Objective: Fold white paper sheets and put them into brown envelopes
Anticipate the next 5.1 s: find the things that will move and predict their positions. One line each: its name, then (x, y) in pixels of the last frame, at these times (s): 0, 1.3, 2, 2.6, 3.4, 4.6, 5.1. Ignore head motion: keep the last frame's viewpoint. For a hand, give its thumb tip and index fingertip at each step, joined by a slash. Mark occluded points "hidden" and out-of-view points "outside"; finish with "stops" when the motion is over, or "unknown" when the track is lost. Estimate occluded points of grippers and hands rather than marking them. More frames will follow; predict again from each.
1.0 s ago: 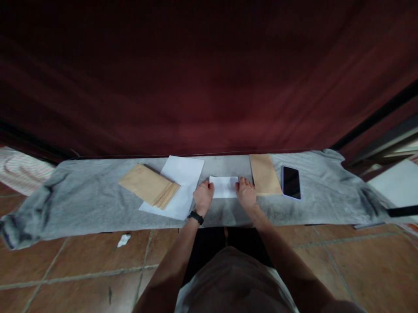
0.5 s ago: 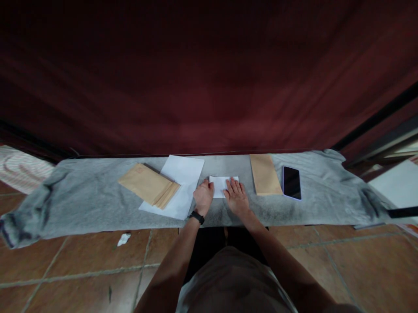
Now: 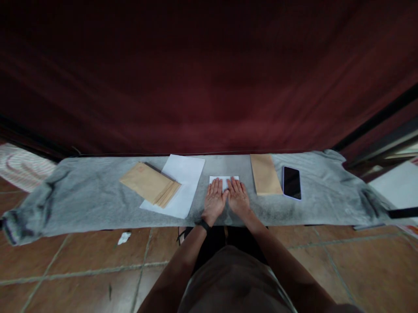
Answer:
left hand: (226, 193)/(222, 181) (227, 190)/(223, 180) (220, 188)/(216, 177) (217, 190)/(213, 179) (230, 202)/(230, 189) (224, 201)/(222, 191) (226, 198)/(229, 192)
right hand: (229, 193)/(228, 182) (233, 190)/(232, 179) (232, 189)/(232, 179) (221, 192)/(221, 182) (234, 193)/(236, 181) (240, 194)/(238, 187) (239, 190)/(236, 187)

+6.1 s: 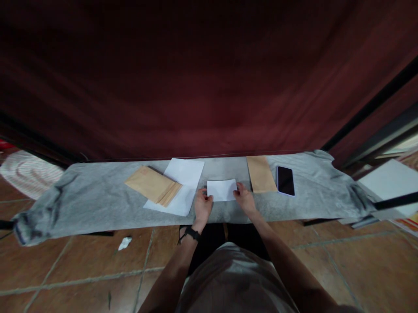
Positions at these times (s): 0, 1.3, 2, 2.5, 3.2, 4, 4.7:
right hand: (235, 192)/(234, 186) (226, 195)/(226, 185) (235, 195)/(234, 185) (236, 212)/(232, 203) (236, 211)/(232, 202) (210, 202)/(206, 196) (233, 192)/(233, 181)

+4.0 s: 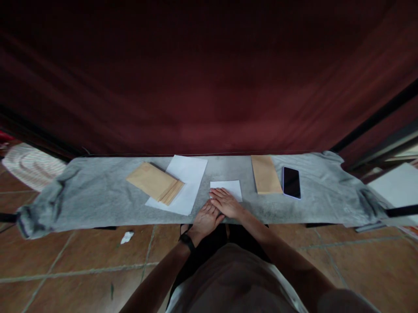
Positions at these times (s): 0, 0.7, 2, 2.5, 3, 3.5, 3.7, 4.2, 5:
left hand: (222, 217)/(221, 207) (223, 215)/(223, 202) (240, 201)/(242, 191) (233, 193)/(232, 182) (219, 194)/(215, 182) (229, 207)/(230, 194) (228, 207)/(227, 193) (226, 213)/(226, 198) (228, 216)/(229, 202)
right hand: (213, 201)/(209, 195) (236, 192)/(236, 181) (240, 213)/(237, 204) (240, 212)/(236, 201) (240, 213)/(239, 200) (231, 206)/(228, 194) (232, 205)/(230, 192) (232, 202)/(230, 191) (234, 195)/(234, 184)

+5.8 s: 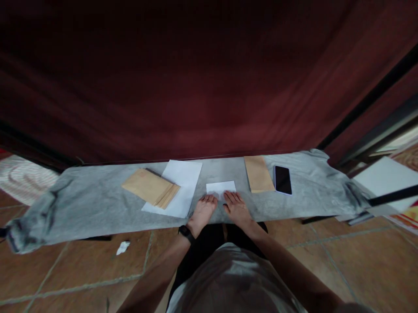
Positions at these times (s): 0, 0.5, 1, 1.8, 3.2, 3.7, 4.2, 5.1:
left hand: (212, 205)/(217, 202) (214, 195)/(208, 187) (207, 194)/(204, 178) (232, 203)/(229, 190) (216, 201)/(211, 189) (221, 202)/(223, 191) (226, 208)/(227, 195) (225, 202)/(225, 191)
right hand: (225, 205)/(223, 196) (230, 189)/(227, 190) (238, 195)/(239, 190) (230, 206)/(225, 193) (225, 197)/(225, 187) (230, 198)/(231, 186) (231, 198)/(232, 187) (228, 208)/(226, 197)

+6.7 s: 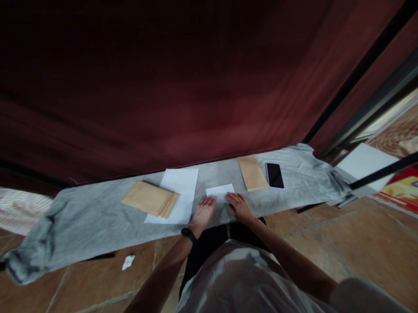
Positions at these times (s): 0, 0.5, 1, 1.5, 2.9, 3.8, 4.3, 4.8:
folded white paper sheet: (221, 193) (225, 186) (222, 187) (220, 189) (212, 196) (221, 193) stops
left hand: (211, 206)/(217, 202) (212, 196)/(212, 198) (212, 201)/(211, 195) (213, 201)/(212, 196) (223, 206)/(219, 194) (218, 203)/(215, 192) (224, 205)/(222, 193) (220, 203)/(217, 192)
right hand: (230, 205)/(225, 198) (234, 186)/(234, 189) (229, 196)/(227, 188) (226, 205)/(224, 194) (234, 205)/(233, 193) (233, 204)/(233, 193) (228, 202)/(226, 192) (227, 202)/(225, 192)

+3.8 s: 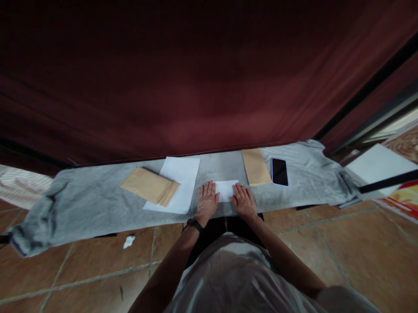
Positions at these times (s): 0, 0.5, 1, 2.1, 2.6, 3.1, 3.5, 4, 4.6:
brown envelope: (147, 185) (147, 185) (147, 185) hidden hidden (168, 179) (200, 186) (207, 197) (209, 203)
right hand: (233, 198)/(234, 187) (228, 195)/(227, 185) (227, 195)/(227, 185) (233, 196)/(234, 184) (233, 195)/(234, 184) (228, 194)/(227, 185) (219, 198)/(218, 195) (226, 202)/(224, 199) (231, 205)/(226, 201)

